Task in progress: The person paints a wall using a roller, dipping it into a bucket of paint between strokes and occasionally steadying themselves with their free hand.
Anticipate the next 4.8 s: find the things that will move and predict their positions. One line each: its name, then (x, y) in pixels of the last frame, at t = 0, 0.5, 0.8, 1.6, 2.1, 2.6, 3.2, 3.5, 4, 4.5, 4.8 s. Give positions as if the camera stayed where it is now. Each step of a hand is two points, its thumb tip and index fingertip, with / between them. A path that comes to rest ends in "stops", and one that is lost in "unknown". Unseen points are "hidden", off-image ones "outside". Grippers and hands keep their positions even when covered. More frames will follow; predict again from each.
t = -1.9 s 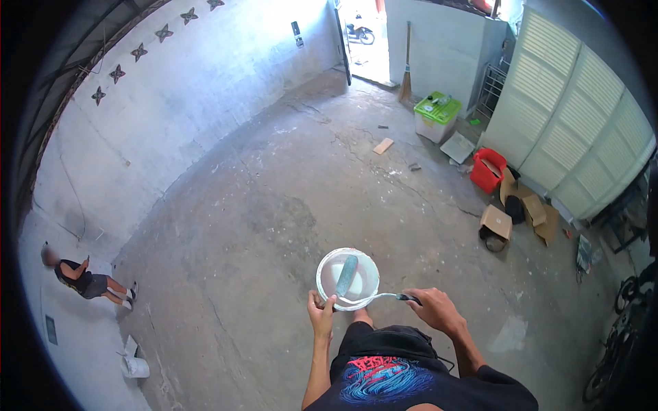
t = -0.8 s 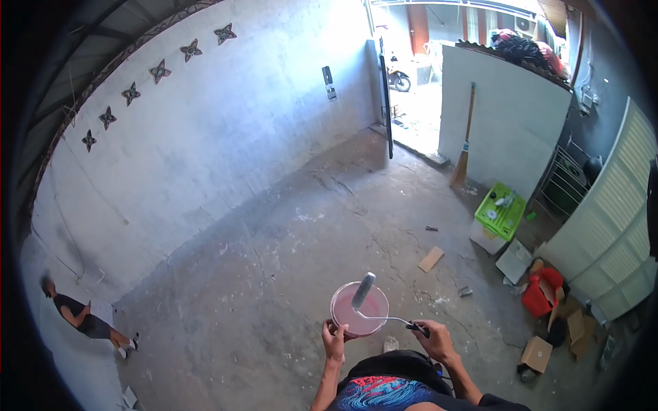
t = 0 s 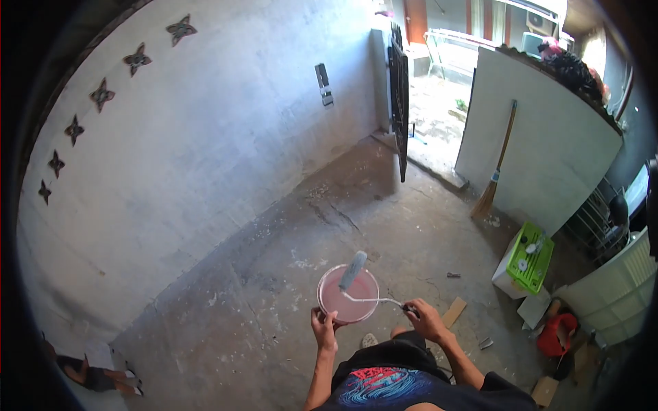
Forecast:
small paint bucket: (347, 294) (341, 178) (340, 142) (351, 94) (347, 93) (349, 95) (363, 105) (366, 124) (371, 141) stops
paint roller with black handle: (362, 299) (351, 193) (348, 153) (353, 99) (349, 95) (356, 89) (358, 85) (358, 99) (355, 99) (358, 106) (356, 94)
left hand: (335, 313)/(326, 309) (331, 205)/(325, 205) (333, 168)/(327, 170) (345, 111)/(342, 112) (342, 108)/(339, 110) (346, 108)/(343, 111) (362, 116)/(359, 118) (365, 133)/(363, 136) (368, 150)/(366, 151) (360, 143)/(359, 145) (334, 96)/(332, 95)
right hand: (408, 315)/(406, 305) (386, 204)/(385, 198) (379, 158)/(378, 154) (373, 103)/(373, 102) (367, 96)/(367, 96) (368, 89)/(370, 91) (369, 86)/(368, 88) (368, 100)/(368, 101) (364, 106)/(364, 104) (367, 113)/(367, 110) (365, 102)/(365, 101)

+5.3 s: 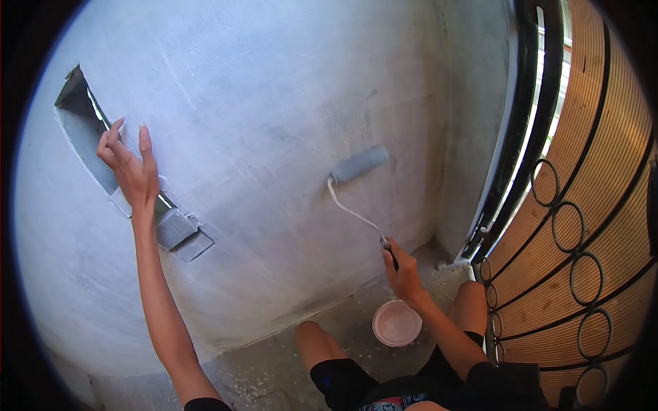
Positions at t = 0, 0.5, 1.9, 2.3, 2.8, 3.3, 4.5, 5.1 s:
paint roller with black handle: (350, 212) (354, 226) (338, 164) (373, 221) (380, 139) (394, 229) (383, 249) (372, 225)
left hand: (144, 128)/(119, 118) (137, 126)/(113, 120) (128, 122)/(115, 128) stops
right hand: (385, 251)/(389, 237) (386, 262)/(390, 248) (375, 216)/(378, 198) (395, 253)/(399, 251) (401, 190)/(406, 199) (414, 254)/(419, 256) (403, 273)/(408, 275) (391, 255)/(397, 259)

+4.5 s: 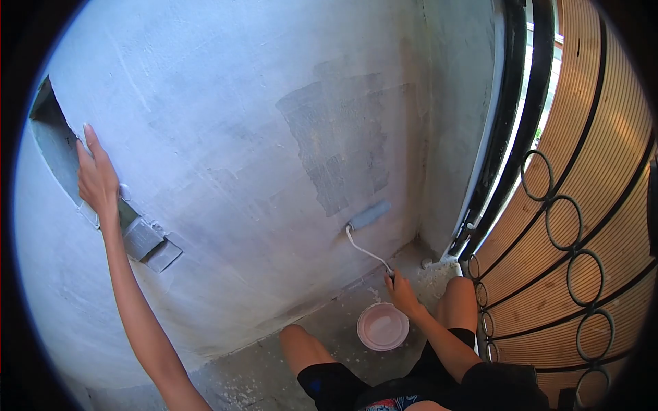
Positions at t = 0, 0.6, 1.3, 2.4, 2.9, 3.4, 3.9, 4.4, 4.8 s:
paint roller with black handle: (363, 251) (350, 226) (347, 244) (338, 249) (355, 280) (366, 267) (383, 112) (391, 180) (389, 95)
right hand: (386, 276)/(391, 277) (371, 257)/(378, 261) (372, 274)/(380, 276) (364, 277)/(370, 281) (380, 305)/(388, 308) (391, 293)/(400, 298) (419, 163)/(422, 172) (414, 210)/(417, 220) (415, 140)/(418, 154)

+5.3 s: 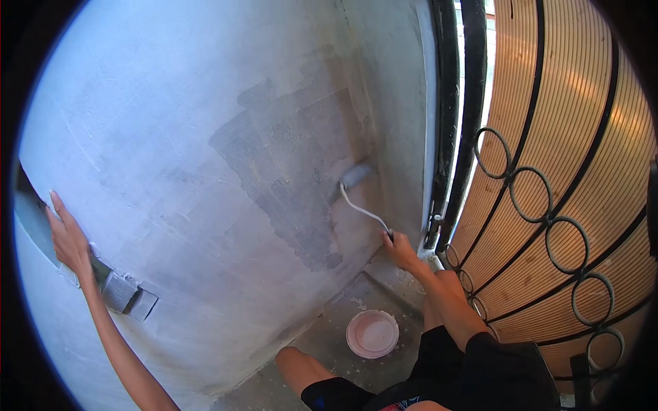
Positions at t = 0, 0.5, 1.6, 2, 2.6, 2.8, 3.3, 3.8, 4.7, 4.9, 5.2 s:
paint roller with black handle: (360, 210) (353, 162) (346, 232) (337, 195) (356, 249) (351, 218) (358, 266) (385, 325) (375, 322) stops
right hand: (382, 231)/(386, 239) (376, 191)/(384, 203) (376, 249)/(378, 267) (372, 218)/(375, 243) (386, 261)/(390, 282) (381, 241)/(383, 265) (390, 283)/(399, 304) (424, 334)/(425, 327) (397, 338)/(393, 330) (402, 345)/(394, 333) (402, 346)/(393, 333)

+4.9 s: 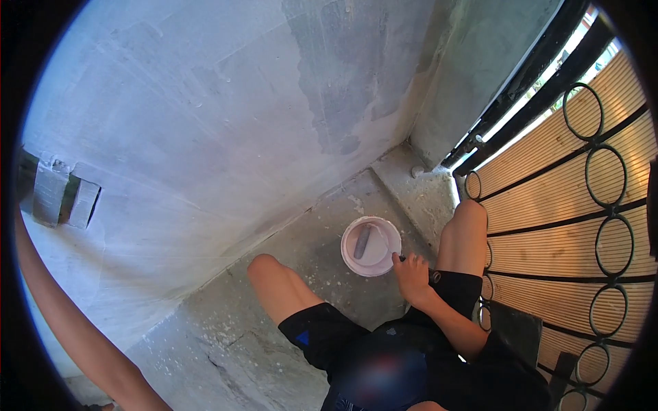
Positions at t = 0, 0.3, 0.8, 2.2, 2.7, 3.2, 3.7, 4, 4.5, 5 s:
paint roller with black handle: (382, 235) (383, 237) (388, 237) hidden outside outside (320, 8) (324, 23) outside (338, 104)
right hand: (405, 270)/(399, 254) (404, 271)/(397, 253) (417, 273)/(412, 260) (363, 81)/outside (311, 99)/(308, 28) (316, 94)/(314, 27) (333, 162)/(333, 116) (336, 170)/(337, 127) (330, 89)/(329, 40) (344, 200)/(346, 173)

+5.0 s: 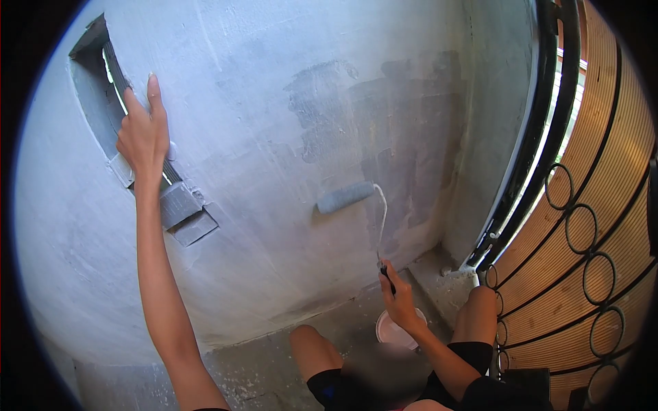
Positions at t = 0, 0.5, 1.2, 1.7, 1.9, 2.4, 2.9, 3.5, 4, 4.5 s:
paint roller with black handle: (385, 215) (379, 120) (384, 235) (390, 119) (388, 148) (395, 255) (389, 216) (390, 274) (391, 251) (390, 279)
right hand: (383, 277)/(386, 259) (383, 210)/(385, 189) (380, 294)/(383, 280) (389, 208)/(392, 189) (383, 229)/(388, 209) (399, 302)/(402, 288) (386, 277)/(389, 262) (397, 312)/(395, 323) (395, 299)/(392, 313) (399, 309)/(397, 323)

